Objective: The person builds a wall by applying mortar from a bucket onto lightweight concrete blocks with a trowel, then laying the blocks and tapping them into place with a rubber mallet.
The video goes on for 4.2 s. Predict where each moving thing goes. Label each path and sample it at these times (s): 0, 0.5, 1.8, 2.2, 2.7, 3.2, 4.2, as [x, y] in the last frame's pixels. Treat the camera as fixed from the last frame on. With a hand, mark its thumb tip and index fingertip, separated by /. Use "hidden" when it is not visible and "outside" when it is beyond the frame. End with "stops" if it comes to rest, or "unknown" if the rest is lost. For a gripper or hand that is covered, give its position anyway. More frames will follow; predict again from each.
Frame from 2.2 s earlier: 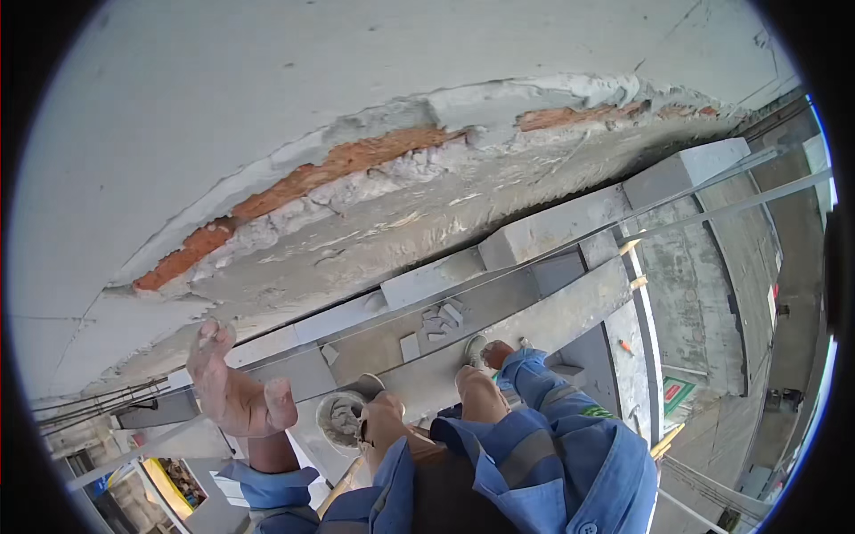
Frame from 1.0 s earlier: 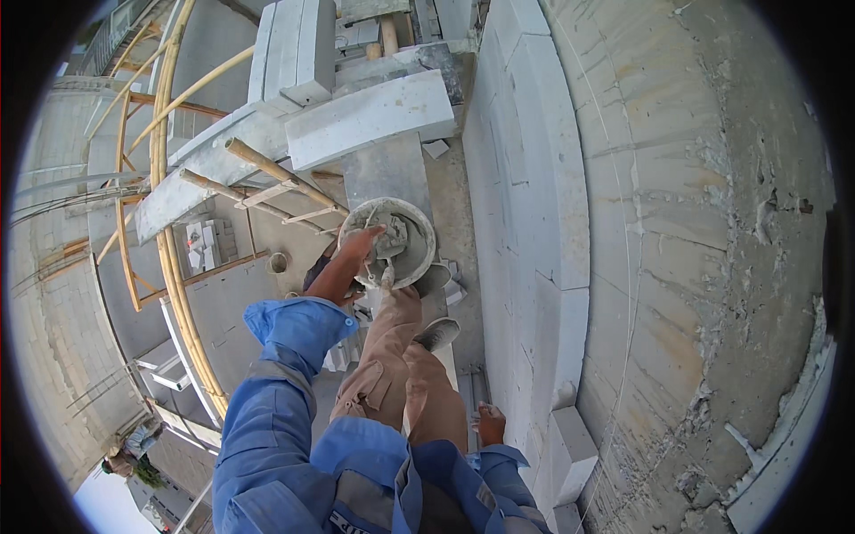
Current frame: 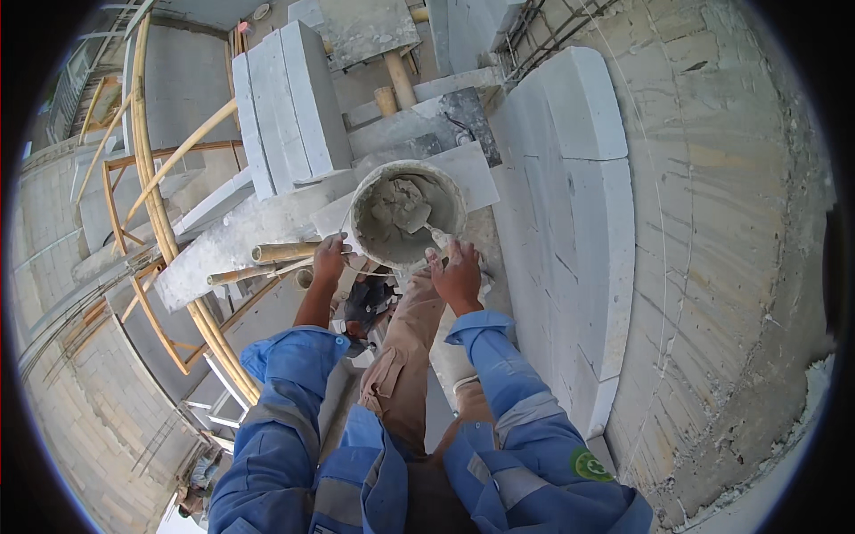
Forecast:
mortar bucket: [407, 214] [431, 219] [448, 215] [453, 213] [414, 203] stops
steel trowel: [422, 222] [433, 239] [441, 256] [405, 262] [402, 251] [441, 292] [585, 379]
left hand: [340, 237]/[349, 238] [389, 203]/[381, 208] [427, 187]/[417, 191] [437, 190]/[426, 193] [374, 159]/[372, 167] [375, 168]/[345, 148] [472, 359]/[464, 330]
right hand: [434, 254]/[454, 245] [442, 259]/[446, 254] [451, 278]/[457, 269] [398, 285]/[415, 267] [422, 288]/[431, 265] [478, 375]/[486, 349] [578, 429]/[588, 424]

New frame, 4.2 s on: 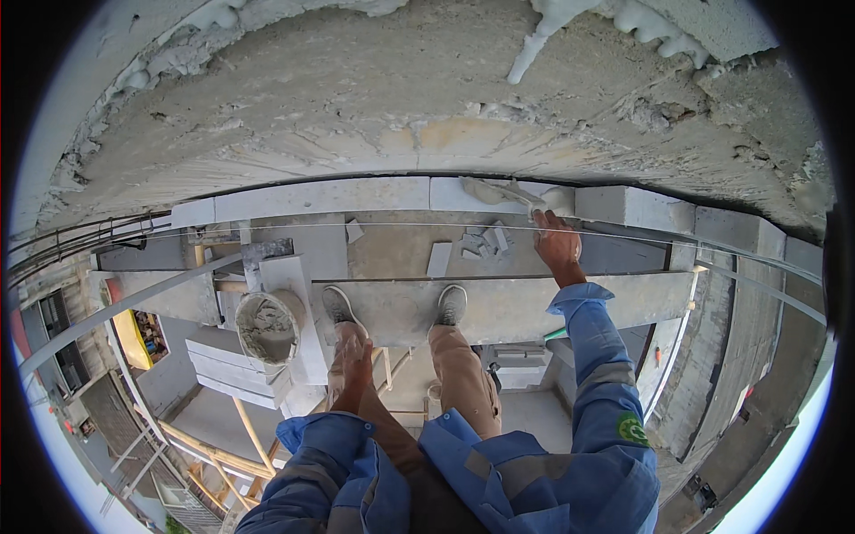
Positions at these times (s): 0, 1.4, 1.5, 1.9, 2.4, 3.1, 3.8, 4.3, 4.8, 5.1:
steel trowel: [508, 192] [390, 232] [366, 231] [455, 232] [501, 242] [503, 228] [533, 256] [447, 222] [403, 276] [286, 310]
left hand: [369, 341]/[352, 333] [328, 371]/[321, 352] [331, 372]/[323, 354] [338, 373]/[328, 356] [342, 372]/[331, 358] [362, 377]/[350, 363] [414, 369]/[399, 359] [391, 369]/[379, 361] [330, 379]/[320, 370] [266, 350]/[253, 357]
right hand: [540, 230]/[536, 214] [370, 260]/[373, 260] [349, 265]/[356, 264] [439, 266]/[447, 265] [474, 275]/[478, 278] [484, 261]/[484, 262] [520, 297]/[521, 297] [434, 265]/[438, 264] [405, 324]/[416, 319] [310, 321]/[306, 307]

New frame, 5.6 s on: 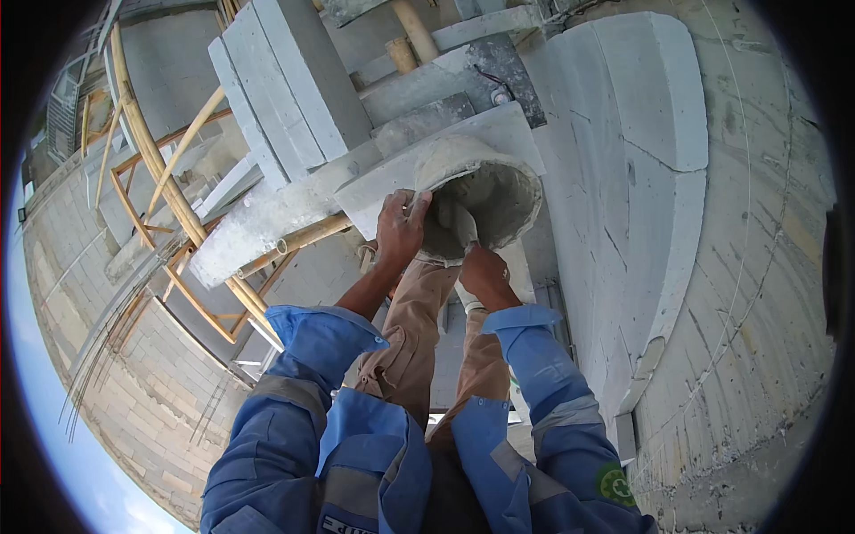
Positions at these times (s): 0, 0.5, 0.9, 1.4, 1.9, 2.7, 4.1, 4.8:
mortar bucket: [476, 198] [480, 211] [438, 191] [444, 196] stops
steel trowel: [465, 228] [449, 237] [451, 233] [441, 225] [412, 235] [632, 367] [642, 364] [636, 322]
left hand: [426, 197]/[415, 202] [424, 201]/[416, 209] [371, 172]/[364, 172] [368, 180]/[362, 173] [355, 184]/[371, 183] [452, 318]/[437, 285] [471, 326]/[459, 294] [460, 349]/[459, 312]
right hand: [467, 269]/[473, 256] [447, 296]/[461, 268] [456, 287]/[465, 258] [451, 276]/[460, 250] [417, 294]/[424, 291] [608, 379]/[626, 369] [616, 396]/[631, 389] [604, 333]/[605, 325]

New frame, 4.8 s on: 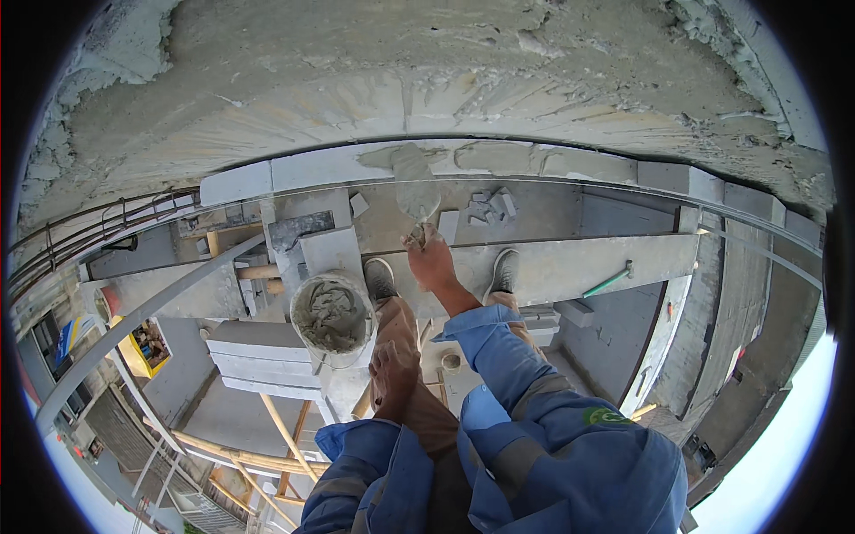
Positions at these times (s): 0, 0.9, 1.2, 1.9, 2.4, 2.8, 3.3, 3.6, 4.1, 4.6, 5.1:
steel trowel: [418, 196] [432, 192] [537, 198] [482, 202] [642, 214] [655, 229] [673, 226] [646, 209] [641, 207] [642, 200] [652, 195]
left hand: [418, 355]/[391, 342] [421, 355]/[396, 343] [420, 356]/[397, 345] [451, 353]/[423, 347] [482, 334]/[458, 326] [521, 332]/[500, 323] [525, 325]/[506, 321] [529, 323]/[509, 319] [499, 327]/[484, 325] [485, 326]/[467, 324] [483, 332]/[465, 329]
right hand: [405, 241]/[419, 229] [431, 230]/[436, 233] [521, 239]/[523, 242] [513, 219]/[509, 202] [647, 247]/[643, 240] [659, 266]/[655, 263] [677, 265]/[673, 263] [640, 256]/[648, 244] [627, 233]/[634, 234] [625, 225]/[629, 231] [635, 220]/[637, 225]

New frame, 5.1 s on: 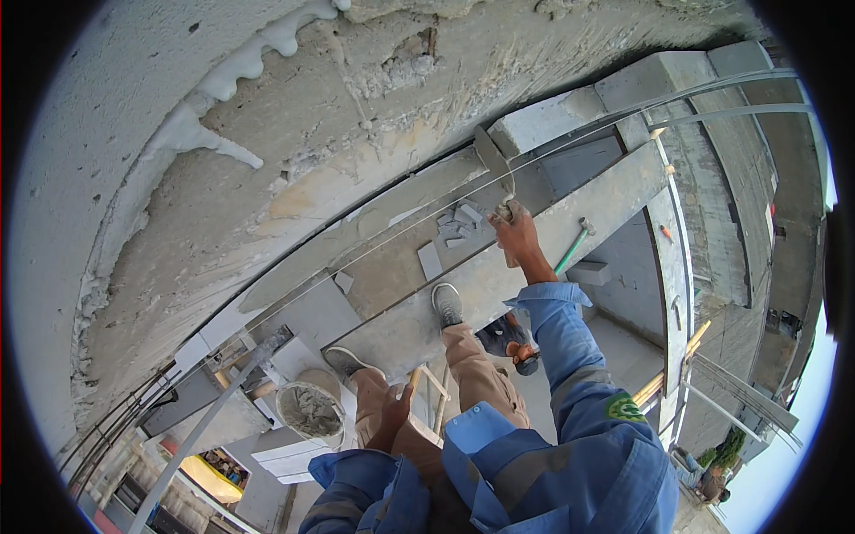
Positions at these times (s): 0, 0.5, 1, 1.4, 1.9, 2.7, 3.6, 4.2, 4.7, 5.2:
steel trowel: [500, 174] [512, 177] [546, 148] [531, 194] [497, 191] [499, 201] [445, 221] [393, 249] [335, 284] [285, 318]
left hand: [413, 388]/[403, 387] [418, 385]/[409, 384] [433, 384]/[424, 383] [419, 381]/[420, 372] [399, 394]/[397, 393] [421, 392]/[416, 385] [403, 402]/[400, 401] [392, 402]/[393, 402] [399, 400]/[399, 397] [370, 422]/[362, 416]
right hand: [492, 217]/[501, 219] [536, 220]/[542, 199] [605, 158]/[589, 139] [544, 255]/[544, 244] [494, 236]/[503, 226] [496, 251]/[503, 242] [449, 243]/[436, 245] [403, 275]/[394, 285] [344, 303]/[338, 311] [298, 348]/[297, 347]

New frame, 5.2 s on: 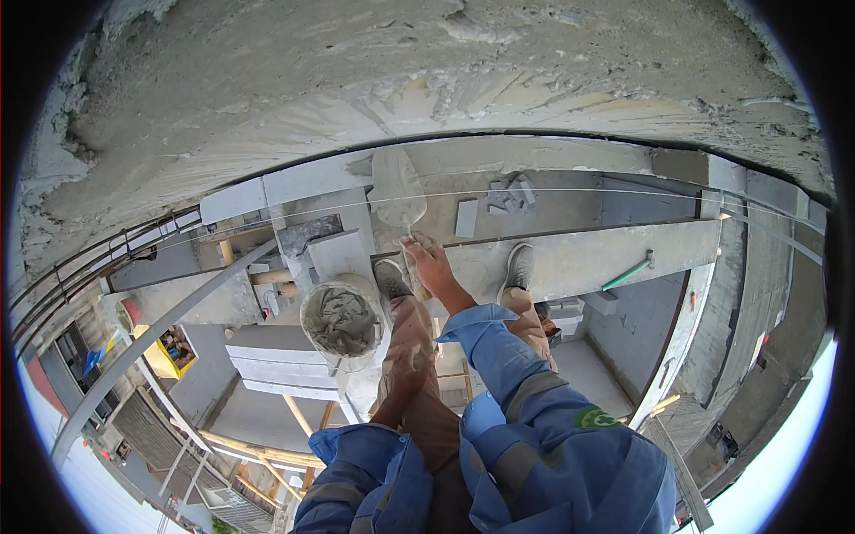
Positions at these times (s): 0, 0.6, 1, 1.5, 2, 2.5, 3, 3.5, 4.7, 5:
steel trowel: [401, 203] [482, 238] [434, 206] [450, 185] [532, 181] [450, 155] [524, 155] [555, 143] [422, 290] [362, 327]
left hand: [430, 359]/[416, 348] [435, 355]/[417, 341] [428, 359]/[415, 346] [441, 355]/[422, 345] [450, 353]/[428, 340] [458, 356]/[437, 345] [455, 354]/[436, 345] [454, 353]/[437, 346] [455, 354]/[438, 348] [441, 358]/[426, 348]
right hand: [403, 246]/[397, 244] [476, 270]/[460, 275] [436, 231]/[410, 233] [458, 210]/[457, 221] [528, 233]/[539, 219] [493, 200]/[490, 170] [550, 176]/[554, 168] [587, 177]/[590, 156] [448, 327]/[446, 299] [387, 347]/[391, 329]

